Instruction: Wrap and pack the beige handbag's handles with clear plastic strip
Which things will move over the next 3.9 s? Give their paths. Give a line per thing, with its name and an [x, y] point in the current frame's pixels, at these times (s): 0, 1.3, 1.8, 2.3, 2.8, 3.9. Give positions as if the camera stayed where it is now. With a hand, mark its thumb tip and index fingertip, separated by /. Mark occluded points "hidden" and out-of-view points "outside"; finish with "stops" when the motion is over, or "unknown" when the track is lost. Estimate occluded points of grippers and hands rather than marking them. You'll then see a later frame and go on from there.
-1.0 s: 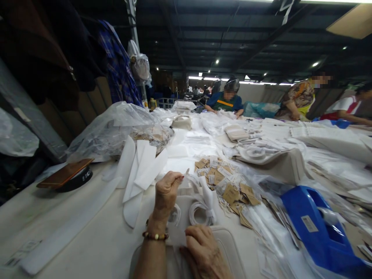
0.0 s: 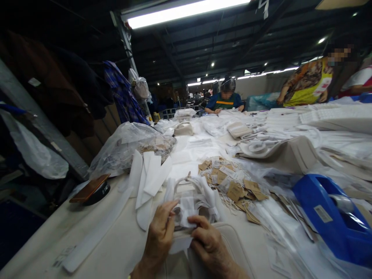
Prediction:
clear plastic strip: [185, 219] [190, 237] [192, 245] [191, 254] [178, 244] [193, 247]
left hand: [172, 217]/[179, 205] [177, 223]/[189, 224] [182, 244]/[191, 248] [183, 257]/[191, 264] [175, 258]/[178, 258] [183, 274]/[197, 269]
right hand: [197, 242]/[191, 246] outside outside outside [197, 228]/[185, 219] [206, 234]/[193, 226]

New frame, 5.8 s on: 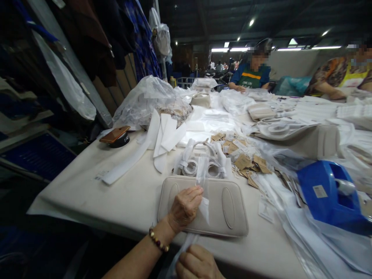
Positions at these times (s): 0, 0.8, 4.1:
clear plastic strip: [203, 205] [202, 206] [180, 126]
left hand: [198, 197]/[204, 199] [193, 236]/[202, 212] unknown
right hand: [181, 269]/[178, 272] outside/[197, 275] [207, 171]/[204, 164]

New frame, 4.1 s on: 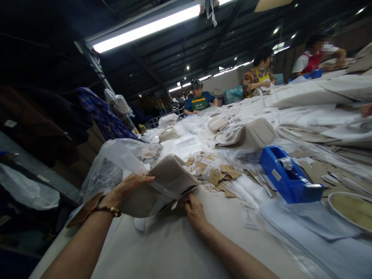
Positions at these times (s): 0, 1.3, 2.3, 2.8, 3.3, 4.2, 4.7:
beige handbag: hidden [150, 184] [156, 184] [158, 185] [161, 185] [166, 186] [168, 187]
clear plastic strip: [145, 174] [131, 175] [150, 176] [152, 176] [161, 171] [199, 241] [206, 242]
right hand: [187, 205]/[182, 199] [178, 191]/[177, 184] [180, 190]/[180, 191] [180, 196]/[184, 196] [183, 201]/[188, 202] [200, 231]/[194, 235] [200, 227]/[192, 230]

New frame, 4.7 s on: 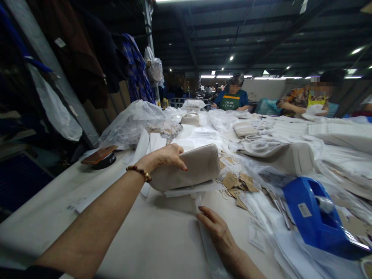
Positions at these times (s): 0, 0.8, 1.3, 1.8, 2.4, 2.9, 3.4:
beige handbag: [187, 169] [187, 169] [188, 169] [187, 170] [191, 196] [192, 214] [192, 214]
clear plastic strip: [206, 236] [202, 240] [196, 241] [190, 241] [192, 217] [193, 220] [192, 224]
left hand: [185, 170]/[180, 162] [186, 170]/[181, 162] [187, 170]/[182, 163] [188, 171]/[182, 164] [185, 210]/[191, 204] [191, 234]/[196, 222] [182, 248]/[196, 226]
right hand: [205, 220]/[195, 218] [206, 218]/[194, 213] [193, 229]/[189, 225] [185, 243]/[180, 220] outside/[181, 273] unknown

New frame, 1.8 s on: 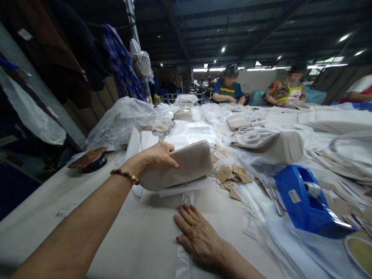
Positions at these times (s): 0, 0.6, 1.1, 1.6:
beige handbag: [179, 167] [184, 192] [186, 210] [186, 210]
clear plastic strip: [185, 236] [186, 213] [187, 216] [187, 220]
left hand: [178, 168]/[172, 161] [178, 207]/[185, 200] [185, 230]/[190, 217] [178, 244]/[190, 222]
right hand: [179, 239]/[174, 217] outside/[176, 268] unknown

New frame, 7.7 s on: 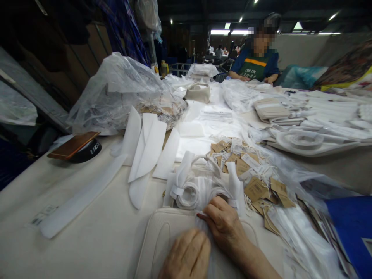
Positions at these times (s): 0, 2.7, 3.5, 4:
clear plastic strip: [203, 217] [208, 238] [206, 225] [207, 227]
left hand: [194, 254]/[204, 245] [192, 247]/[209, 221] [203, 243]/[208, 222] [199, 247]/[208, 224]
right hand: [204, 210]/[207, 223] [268, 277]/outside [203, 204]/[204, 194] [209, 199]/[204, 204]

